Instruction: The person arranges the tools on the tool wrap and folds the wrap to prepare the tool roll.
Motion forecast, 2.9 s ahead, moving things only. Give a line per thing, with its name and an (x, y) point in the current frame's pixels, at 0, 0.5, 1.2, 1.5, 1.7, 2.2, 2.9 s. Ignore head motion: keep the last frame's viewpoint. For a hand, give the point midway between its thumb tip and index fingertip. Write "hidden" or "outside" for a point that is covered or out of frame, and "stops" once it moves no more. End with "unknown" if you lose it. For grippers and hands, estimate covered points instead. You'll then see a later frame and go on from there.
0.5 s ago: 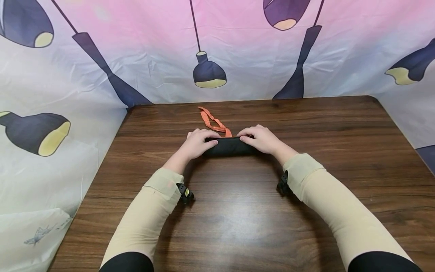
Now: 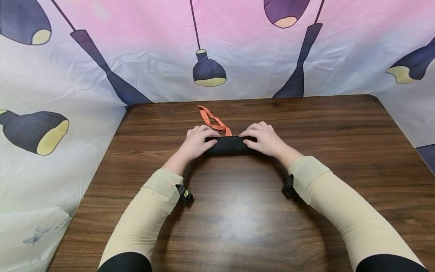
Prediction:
left hand: (213, 139) (216, 141) (215, 141) (211, 141) (208, 141) (203, 141) unknown
right hand: (236, 140) (238, 142) (240, 142) (243, 141) (247, 140) (253, 138) unknown

